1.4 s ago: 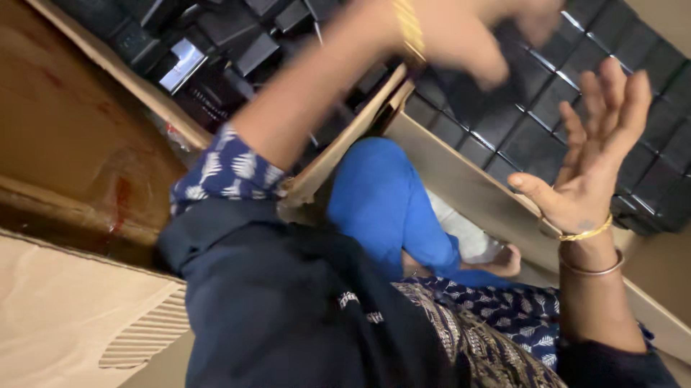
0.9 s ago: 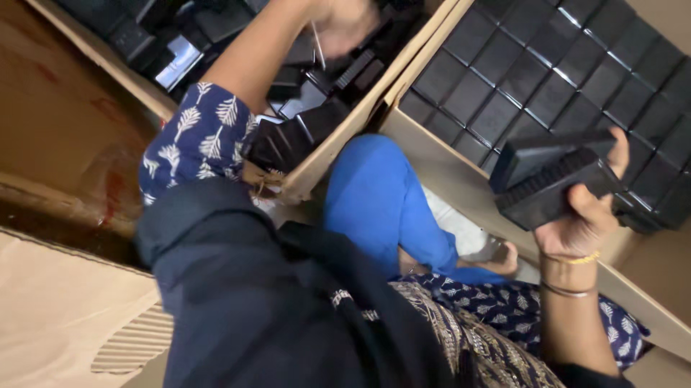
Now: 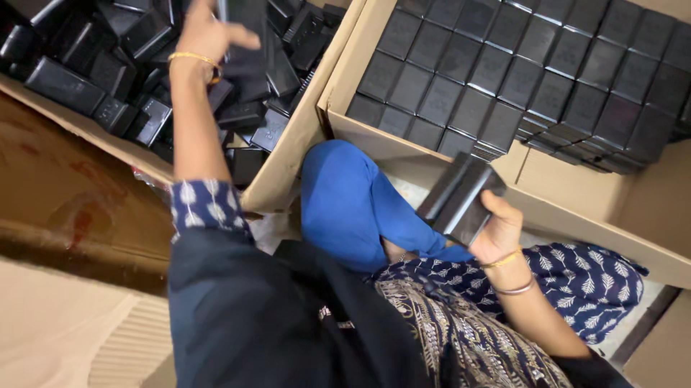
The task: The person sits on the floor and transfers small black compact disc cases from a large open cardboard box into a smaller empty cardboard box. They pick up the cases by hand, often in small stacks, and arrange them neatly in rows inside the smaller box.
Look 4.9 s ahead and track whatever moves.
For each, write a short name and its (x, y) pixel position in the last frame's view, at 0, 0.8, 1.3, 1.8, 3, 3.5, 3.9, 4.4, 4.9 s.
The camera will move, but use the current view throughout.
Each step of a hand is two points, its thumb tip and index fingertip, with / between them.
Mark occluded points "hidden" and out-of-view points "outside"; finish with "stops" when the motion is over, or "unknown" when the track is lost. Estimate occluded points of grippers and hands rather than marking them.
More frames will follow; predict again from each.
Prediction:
stack of black plastic cases: (462, 198) (370, 202) (337, 228) (348, 219) (481, 160) (476, 150) stops
black plastic case: (244, 38) (288, 175) (339, 189) (341, 186) hidden hidden hidden hidden hidden
left hand: (257, 51)/(240, 12) (311, 194)/(303, 153) (315, 182)/(331, 169) (314, 185)/(333, 159) (420, 175)/(414, 147) (358, 135)/(351, 107) unknown
right hand: (491, 191)/(461, 167) (374, 237)/(402, 156) (351, 263)/(368, 181) (357, 262)/(366, 176) (473, 173)/(459, 175) (517, 152)/(512, 158) (526, 165)/(519, 142) (529, 156)/(523, 143) (530, 152)/(524, 139)

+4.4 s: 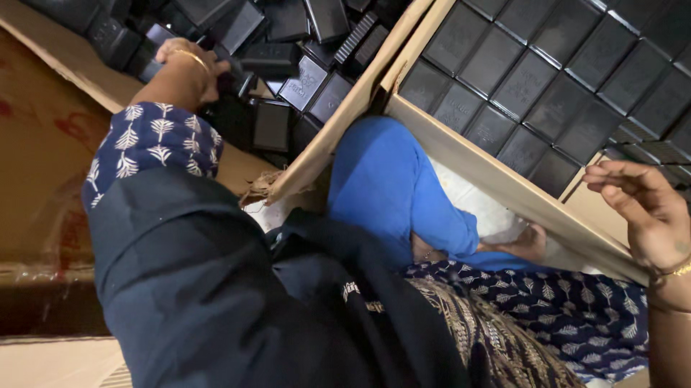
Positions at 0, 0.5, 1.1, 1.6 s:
black plastic case: hidden (249, 34) (308, 82) (320, 85)
left hand: (209, 104)/(226, 69) (249, 21)/outside (295, 88)/(291, 61) (327, 100)/(320, 46)
right hand: (610, 190)/(607, 171) (613, 186)/(610, 167) (615, 183)/(612, 160) (618, 180)/(614, 158)

